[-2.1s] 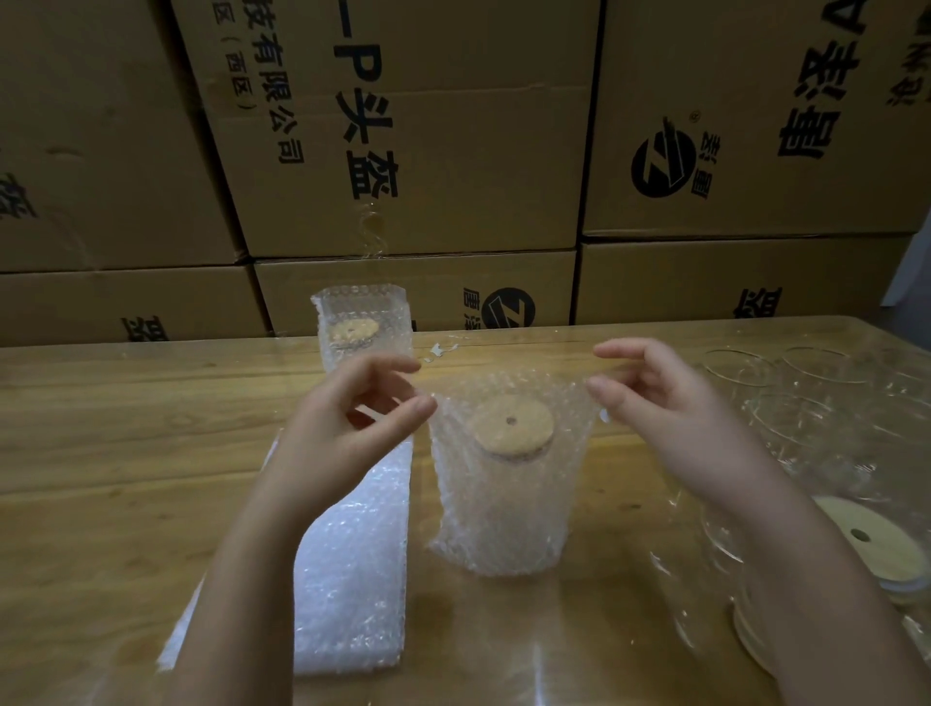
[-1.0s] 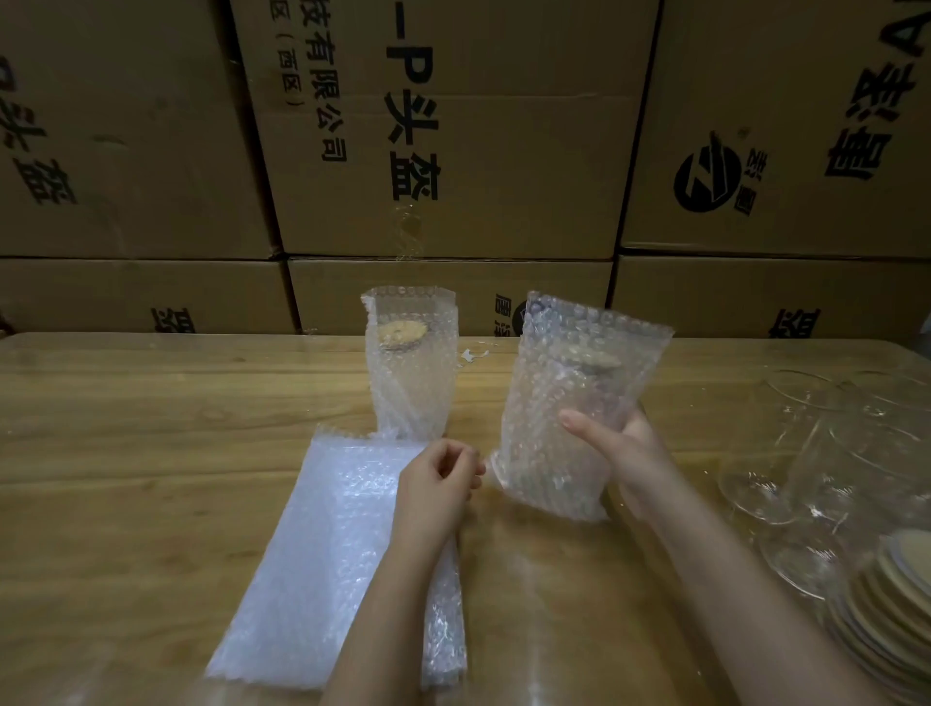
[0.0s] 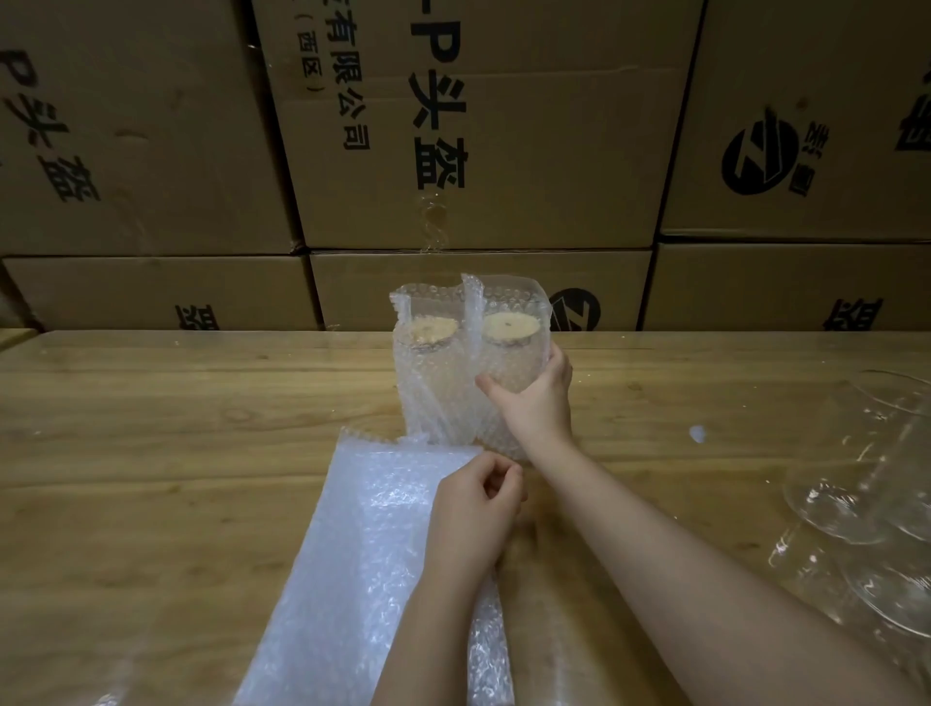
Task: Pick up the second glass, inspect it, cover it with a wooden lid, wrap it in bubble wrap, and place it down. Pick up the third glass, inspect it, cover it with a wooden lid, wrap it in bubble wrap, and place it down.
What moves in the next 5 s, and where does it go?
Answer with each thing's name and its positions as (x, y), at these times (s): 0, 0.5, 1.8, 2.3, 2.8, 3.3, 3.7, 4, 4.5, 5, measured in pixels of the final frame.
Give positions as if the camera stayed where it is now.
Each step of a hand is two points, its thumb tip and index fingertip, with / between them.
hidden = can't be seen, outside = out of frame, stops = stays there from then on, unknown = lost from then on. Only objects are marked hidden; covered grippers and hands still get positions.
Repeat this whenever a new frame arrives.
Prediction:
bubble-wrapped glass with wooden lid: (511, 368) (516, 371) (542, 380) stops
clear drinking glass: (906, 550) (906, 550) (906, 550) (907, 524) (666, 421) (613, 511) (656, 471) (607, 475) (618, 512) (630, 519)
left hand: (514, 471)/(524, 489) (510, 468)/(520, 485) (771, 514)/(775, 484) outside/(909, 454) (746, 467)/(684, 443) (620, 450)/(577, 422) (687, 531)/(657, 495) (694, 549)/(609, 478) (726, 567)/(632, 470) (723, 561)/(625, 468)
right hand: (479, 370)/(547, 339) (492, 381)/(553, 340) (605, 601)/(595, 575) unknown

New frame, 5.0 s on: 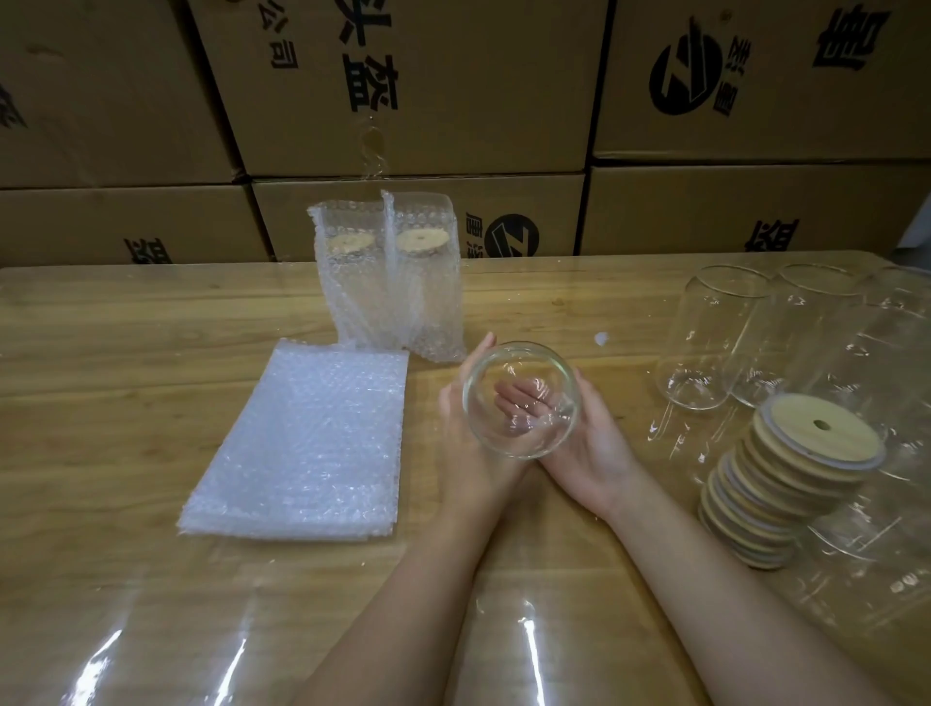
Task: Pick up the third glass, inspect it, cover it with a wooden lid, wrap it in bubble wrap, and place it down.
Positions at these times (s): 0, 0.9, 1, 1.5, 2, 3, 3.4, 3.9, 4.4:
clear drinking glass: (521, 400) (521, 397) (521, 396) (507, 355) (535, 370) (475, 370) (487, 385) (573, 345) (481, 329)
left hand: (566, 413)/(494, 345) (549, 403)/(473, 351) (552, 409)/(478, 356) (551, 403)/(501, 354) (564, 411)/(484, 332) (429, 292)/(450, 290) (443, 295)/(479, 292) (602, 369)/(608, 296) (509, 305)/(430, 240)
right hand: (568, 369)/(513, 381) (579, 367)/(519, 380) (586, 368)/(534, 373) (560, 374)/(526, 371) (545, 367)/(574, 322) (474, 413)/(449, 363) (481, 371)/(495, 286) (609, 301)/(609, 277) (523, 337)/(522, 291)

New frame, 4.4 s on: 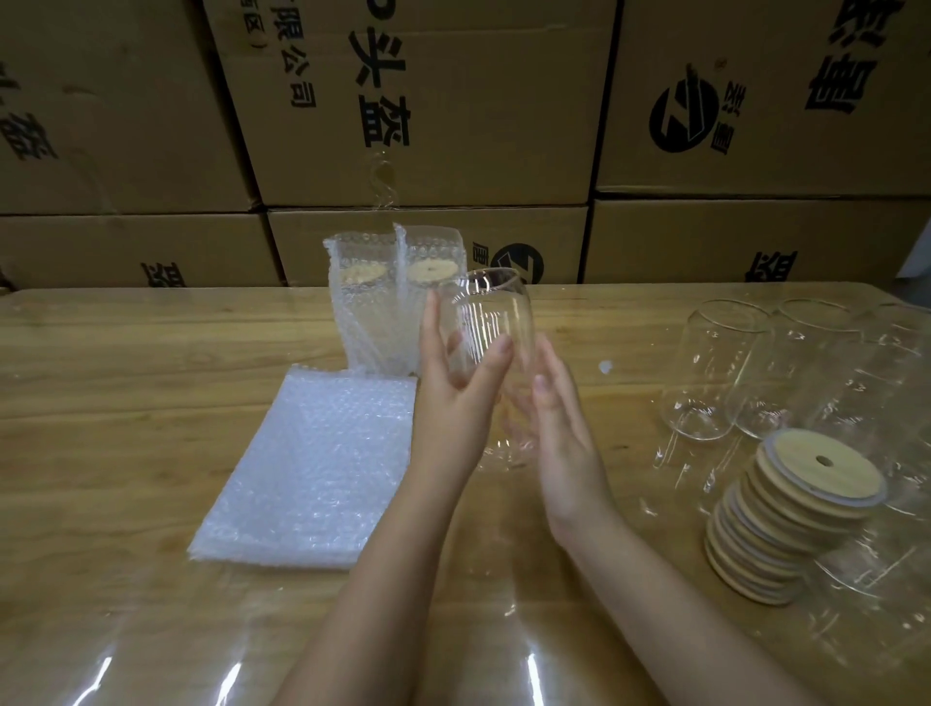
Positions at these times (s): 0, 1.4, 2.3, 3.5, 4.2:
clear drinking glass: (492, 364) (504, 392) (494, 400) (476, 405) (519, 429)
left hand: (518, 340)/(443, 278) (459, 395)/(492, 388) (448, 413)/(477, 407) (431, 415)/(465, 407) (476, 409)/(513, 409)
right hand: (532, 371)/(530, 326) (493, 408)/(544, 309) (493, 407)/(502, 332) (482, 403)/(510, 326) (494, 405)/(499, 357)

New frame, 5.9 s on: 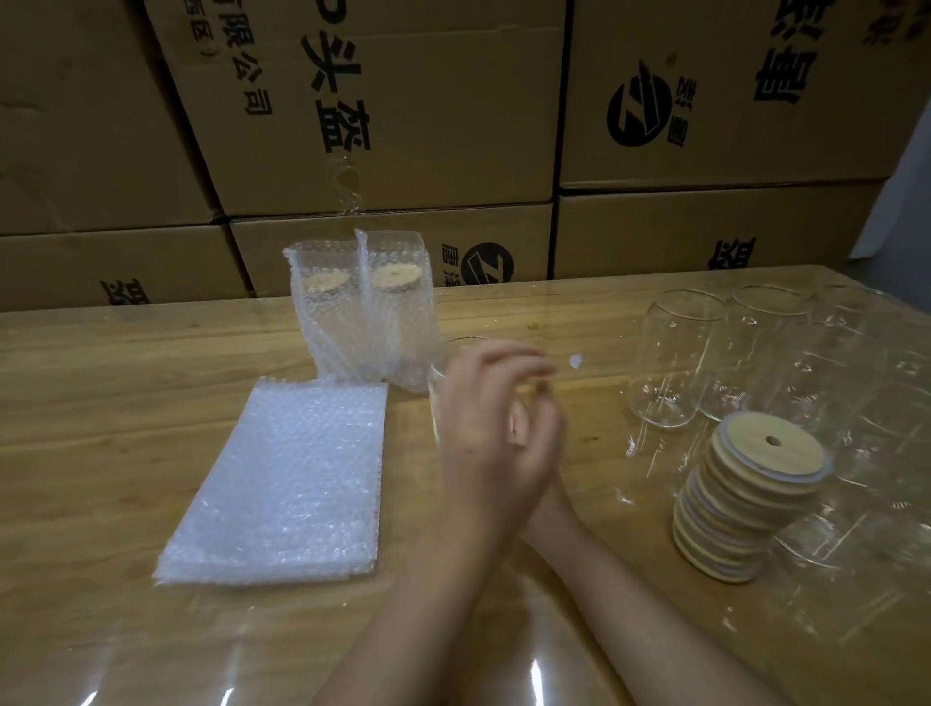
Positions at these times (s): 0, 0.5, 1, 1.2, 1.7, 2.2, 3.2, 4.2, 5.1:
clear drinking glass: hidden hidden (485, 412) (480, 418) (479, 417) (478, 420) (470, 418) (470, 422) (437, 402)
round wooden lid: (772, 444) (605, 375) (472, 320) (468, 340) (471, 351) stops
bubble wrap pouch: (289, 480) (289, 480) (289, 480) (289, 480) (289, 480) (289, 480) (289, 480) (279, 480) (314, 354)

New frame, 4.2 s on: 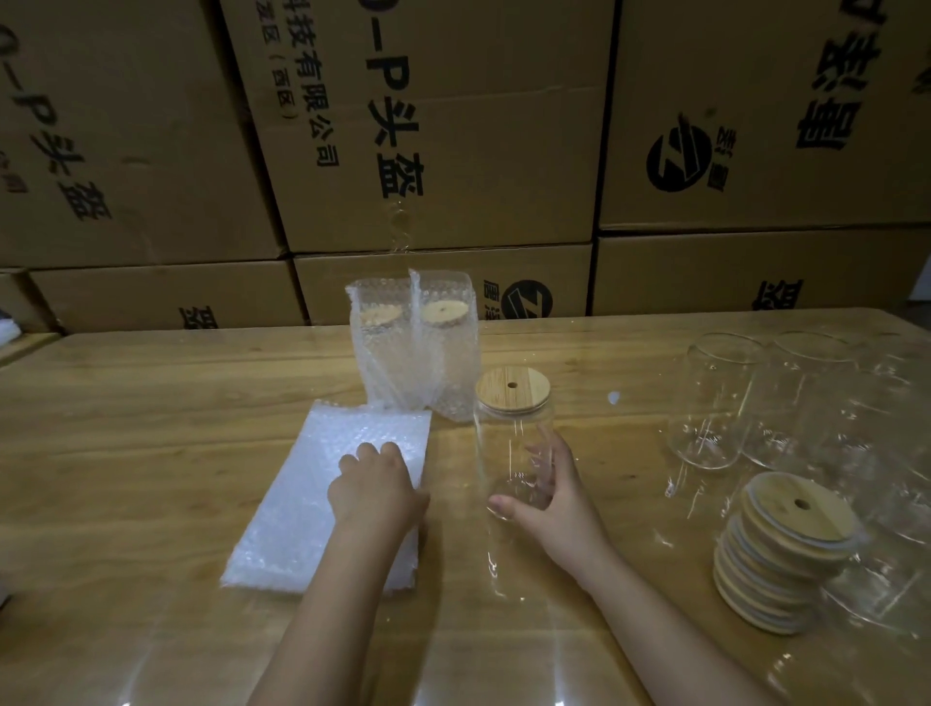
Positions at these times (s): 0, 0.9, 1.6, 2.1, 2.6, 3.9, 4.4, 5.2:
clear drinking glass: (515, 451) (493, 431) stops
bubble wrap pouch: (337, 495) (393, 386) (427, 404) (427, 339) (465, 386) (450, 314) (476, 301) (460, 385)
left hand: (418, 482)/(389, 459) (376, 361)/(411, 344) (358, 351)/(380, 315) (345, 314)/(353, 311) (518, 345)/(496, 390) (503, 342)/(500, 358) (603, 397)/(602, 406) (427, 343)/(444, 351)
right hand: (487, 503)/(537, 424) (536, 431)/(579, 372) (476, 395)/(479, 413) (566, 327)/(539, 322) (506, 367)/(504, 329) (511, 359)/(485, 340) unknown

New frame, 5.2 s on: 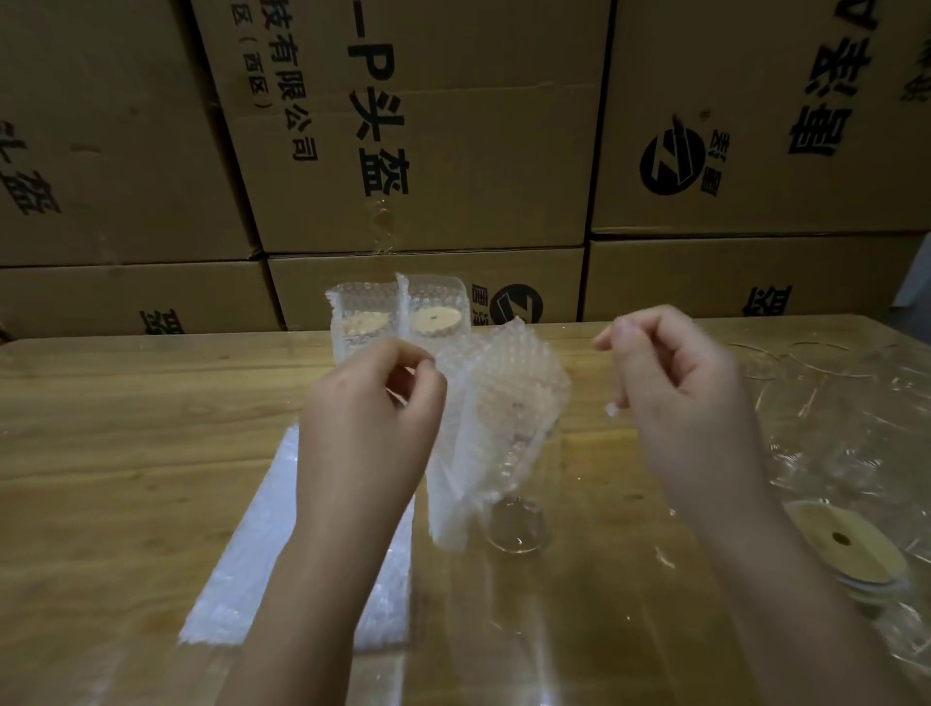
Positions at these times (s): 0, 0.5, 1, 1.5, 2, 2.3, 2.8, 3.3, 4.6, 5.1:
clear drinking glass: (515, 483) (518, 480) (623, 275) (605, 332) (578, 336) (587, 339) (574, 357) (553, 469) (488, 501) (489, 489)
round wooden lid: (516, 403) (519, 410) (763, 275) (720, 281) (697, 295) (714, 288) (687, 301) (562, 378) (496, 435) (486, 419)
bubble wrap pouch: (477, 425) (437, 428) (468, 487) (454, 474) (442, 473) (455, 438) (523, 423) (538, 512) (495, 493) (495, 488)
left hand: (424, 362)/(444, 371) (399, 362)/(417, 354) (488, 423)/(508, 415) (460, 402)/(453, 367) (455, 391)/(452, 407) (450, 359)/(440, 395) (528, 374)/(525, 404) (515, 364)/(535, 394) (517, 444)/(489, 435) (461, 426)/(449, 429)
right hand: (608, 325)/(587, 349) (491, 468)/(515, 405) (696, 276)/(769, 269) (659, 294)/(738, 263) (664, 292)/(671, 282) (666, 295)/(697, 272) (622, 341)/(682, 289) (514, 456)/(549, 376) (568, 356)/(539, 390) (559, 374)/(554, 388)

